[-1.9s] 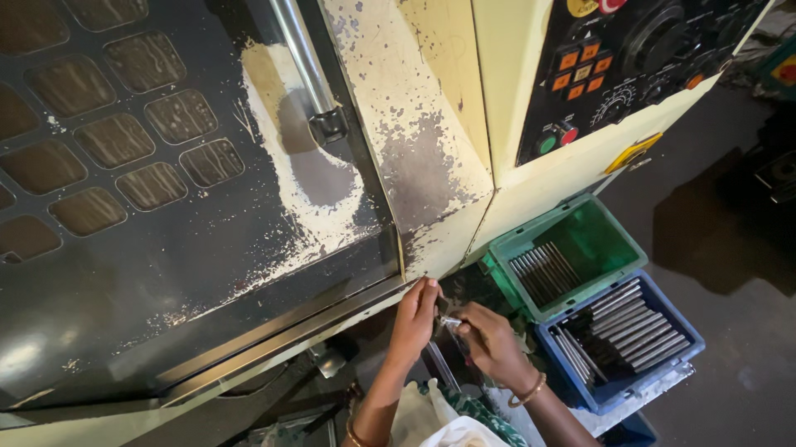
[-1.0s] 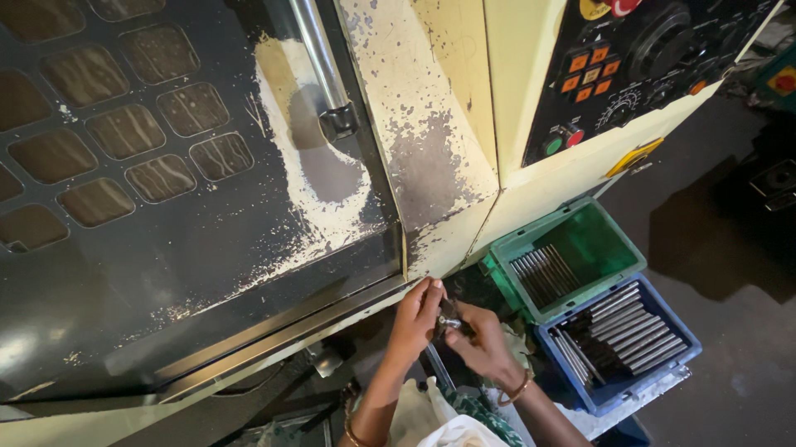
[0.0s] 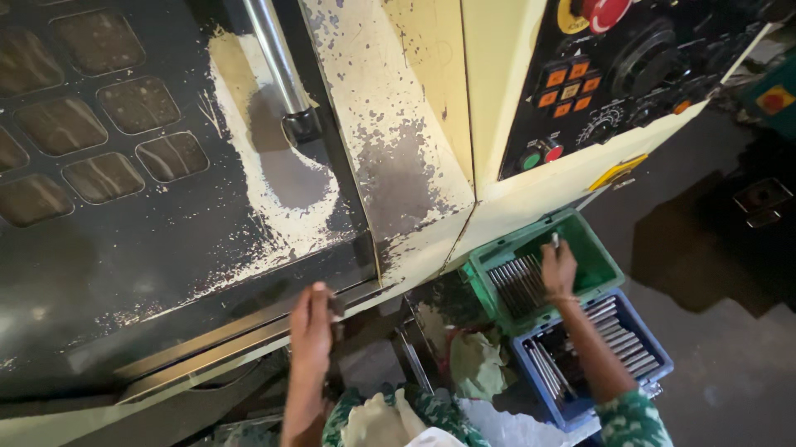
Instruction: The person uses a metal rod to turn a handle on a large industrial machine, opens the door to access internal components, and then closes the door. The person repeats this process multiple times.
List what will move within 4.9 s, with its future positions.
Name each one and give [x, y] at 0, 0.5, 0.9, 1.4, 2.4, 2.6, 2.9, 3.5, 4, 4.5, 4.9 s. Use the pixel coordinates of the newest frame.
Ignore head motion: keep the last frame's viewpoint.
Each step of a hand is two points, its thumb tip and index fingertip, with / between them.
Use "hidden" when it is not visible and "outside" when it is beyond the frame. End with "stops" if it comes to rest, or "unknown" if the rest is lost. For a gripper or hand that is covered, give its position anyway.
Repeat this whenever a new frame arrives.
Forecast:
shiny machined steel rod: [556, 245] [544, 268] hidden hidden hidden hidden hidden hidden hidden hidden hidden
small dark metal gauge: [335, 310] [158, 395] [156, 403] [310, 325] [454, 332] [444, 334] hidden hidden hidden hidden hidden
shiny steel rod: hidden hidden hidden hidden [542, 359] [539, 353] [539, 353] [567, 333] [404, 217] [356, 136] [334, 153]
left hand: [317, 288]/[334, 301] [120, 371]/[144, 371] [109, 379]/[141, 383] [300, 320]/[304, 313] [465, 323]/[460, 292] [454, 327]/[457, 306] [402, 327]/[404, 325] [239, 340]/[245, 335] [199, 306]/[198, 286] [262, 188]/[215, 143] [290, 201]/[245, 149]
right hand: [541, 234]/[543, 239] [546, 258]/[546, 262] [537, 273]/[539, 275] [572, 310]/[575, 309] [531, 355]/[548, 339] [531, 347]/[554, 345] [524, 343]/[552, 350] [547, 308]/[551, 312] [387, 213]/[385, 208] [327, 150]/[336, 136] [319, 161]/[318, 143]

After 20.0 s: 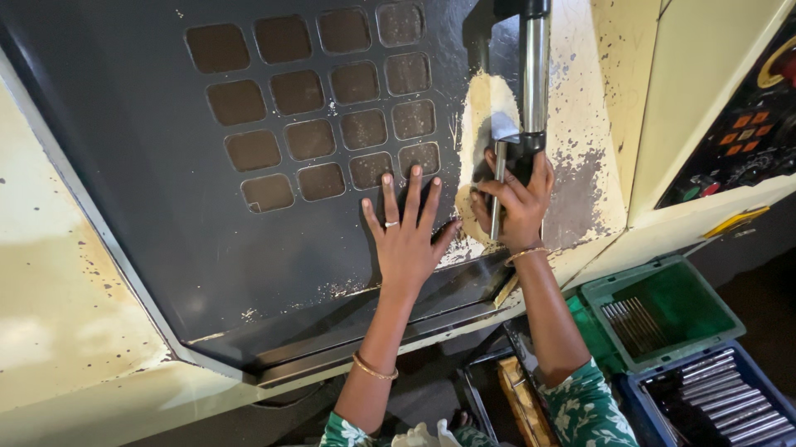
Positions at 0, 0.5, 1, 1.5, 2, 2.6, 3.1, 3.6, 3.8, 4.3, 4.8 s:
shiny steel rod: [498, 191] [497, 191] [498, 191] [501, 189] [501, 188] [503, 188] [507, 185] stops
right hand: [477, 191]/[486, 186] [477, 191]/[486, 185] [477, 191]/[486, 188] [481, 189]/[489, 184] [483, 189]/[489, 185] [484, 187]/[493, 184] [493, 186]/[497, 183] [496, 185]/[501, 183] stops

